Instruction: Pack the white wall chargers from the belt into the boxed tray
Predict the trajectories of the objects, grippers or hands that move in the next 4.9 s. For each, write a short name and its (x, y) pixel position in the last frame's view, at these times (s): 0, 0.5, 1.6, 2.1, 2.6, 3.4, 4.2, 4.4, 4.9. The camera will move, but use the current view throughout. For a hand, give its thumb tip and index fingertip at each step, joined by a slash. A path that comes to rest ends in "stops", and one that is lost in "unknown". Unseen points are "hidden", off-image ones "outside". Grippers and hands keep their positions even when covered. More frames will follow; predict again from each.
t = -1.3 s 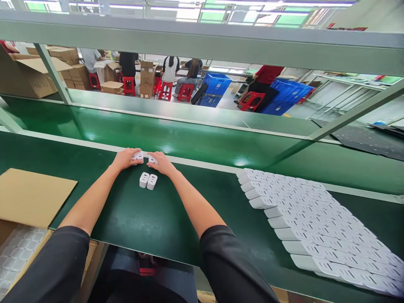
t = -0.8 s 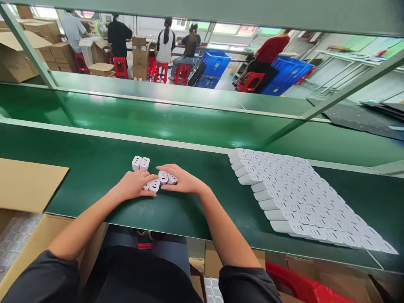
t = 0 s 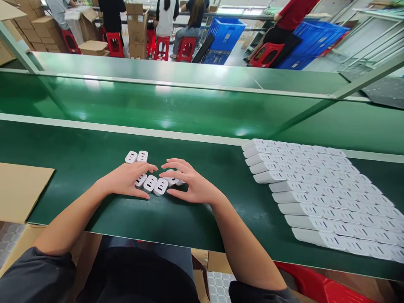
white wall charger: (141, 179) (144, 180) (156, 183) (150, 184) (150, 183) (149, 183) (144, 191) (145, 193) (141, 188)
white wall charger: (150, 183) (151, 183) (161, 175) (156, 178) (151, 181) (156, 181) (154, 191) (155, 192) (146, 190)
white wall charger: (161, 186) (160, 190) (166, 168) (165, 173) (159, 176) (168, 179) (165, 191) (166, 192) (157, 192)
white wall charger: (172, 180) (172, 180) (175, 182) (175, 183) (170, 185) (189, 177) (176, 193) (178, 194) (168, 193)
white wall charger: (180, 181) hidden (185, 182) (186, 177) hidden hidden hidden hidden (179, 195)
left hand: (150, 196)/(156, 171) (154, 199)/(158, 169) (150, 185)/(160, 156) (167, 197)/(164, 161) (161, 185)/(161, 165) (159, 188)/(159, 172) (156, 199)/(159, 183) (158, 200)/(160, 185) (160, 199)/(162, 176)
right hand: (169, 189)/(160, 178) (162, 196)/(156, 182) (169, 190)/(166, 173) (176, 194)/(171, 167) (164, 196)/(161, 172) (186, 182)/(182, 168) (171, 204)/(163, 186) (172, 204)/(165, 187) (173, 208)/(166, 180)

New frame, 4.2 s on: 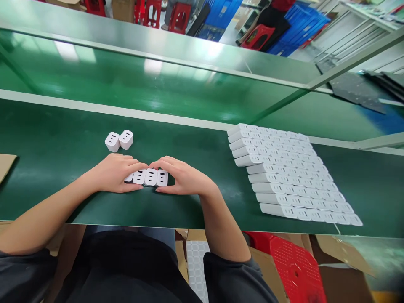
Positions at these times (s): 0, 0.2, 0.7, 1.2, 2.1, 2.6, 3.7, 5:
white wall charger: (128, 177) (129, 179) (124, 174) (118, 171) stops
white wall charger: (139, 177) (140, 177) (131, 176) (131, 176) (131, 176) (131, 176) (131, 176) hidden
white wall charger: (151, 177) (152, 177) (140, 178) stops
white wall charger: (162, 178) (163, 179) (153, 179) (153, 179) (153, 179) (153, 179) (145, 160) hidden
white wall charger: (112, 141) (112, 141) (112, 141) (106, 150) (94, 166) (97, 168) (98, 174) (98, 174)
white wall charger: (126, 139) (126, 139) (126, 139) (122, 140) (107, 163) (109, 170) (107, 173) (109, 162)
left hand: (141, 185)/(145, 169) (144, 185)/(146, 170) (145, 185)/(147, 160) (126, 144)/(129, 134) (109, 182)/(112, 148) (115, 181)/(126, 156) (110, 149)/(125, 150) (108, 144)/(122, 145)
right hand: (156, 189)/(149, 171) (158, 189)/(150, 172) (158, 193)/(151, 165) (156, 186)/(148, 160) (146, 193)/(138, 167) (149, 195)/(139, 168) (141, 165)/(139, 154) (108, 169)/(106, 154)

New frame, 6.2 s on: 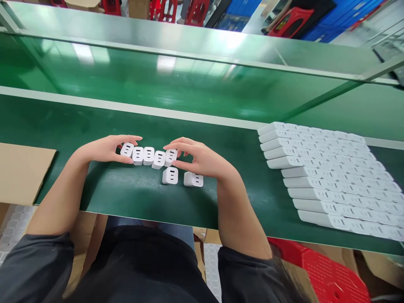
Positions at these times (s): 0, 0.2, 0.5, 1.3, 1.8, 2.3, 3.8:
white wall charger: (148, 155) (149, 156) (146, 155) (151, 142) (151, 142) (147, 144) hidden
white wall charger: (159, 159) (160, 159) (156, 158) (160, 144) (160, 144) (158, 146) hidden
white wall charger: (170, 157) (171, 157) (168, 158) (170, 147) (170, 147) (168, 147) hidden
white wall charger: (194, 179) (194, 179) (194, 179) (193, 178) (175, 177) stops
white wall charger: (127, 151) (127, 149) (128, 147) (130, 141) (130, 141) (129, 144) hidden
white wall charger: (138, 155) (139, 155) (139, 157) (142, 141) (142, 141) (137, 145) hidden
left hand: (133, 162)/(142, 139) (148, 169)/(152, 140) (153, 165)/(154, 144) (166, 185)/(173, 160) (167, 191)/(170, 166) (132, 133)/(137, 124) (121, 117)/(125, 113)
right hand: (173, 162)/(163, 152) (174, 159)/(163, 152) (174, 155)/(161, 151) (199, 176)/(193, 165) (177, 168)/(175, 169) (159, 156)/(154, 134) (286, 173)/(296, 155)

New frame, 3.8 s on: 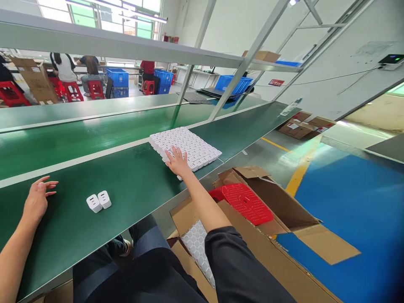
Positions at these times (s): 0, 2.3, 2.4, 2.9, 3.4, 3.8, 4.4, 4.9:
white wall charger: (94, 203) (94, 203) (94, 203) (91, 205) (87, 210) (52, 254) outside hidden
white wall charger: (104, 199) (104, 199) (104, 199) (104, 199) (101, 201) (72, 248) outside hidden
right hand: (168, 161)/(165, 151) (153, 160)/(154, 155) (154, 159)/(154, 154) (152, 162)/(151, 161) (151, 163)/(150, 162) (93, 249)/(81, 238) outside outside/(4, 302)

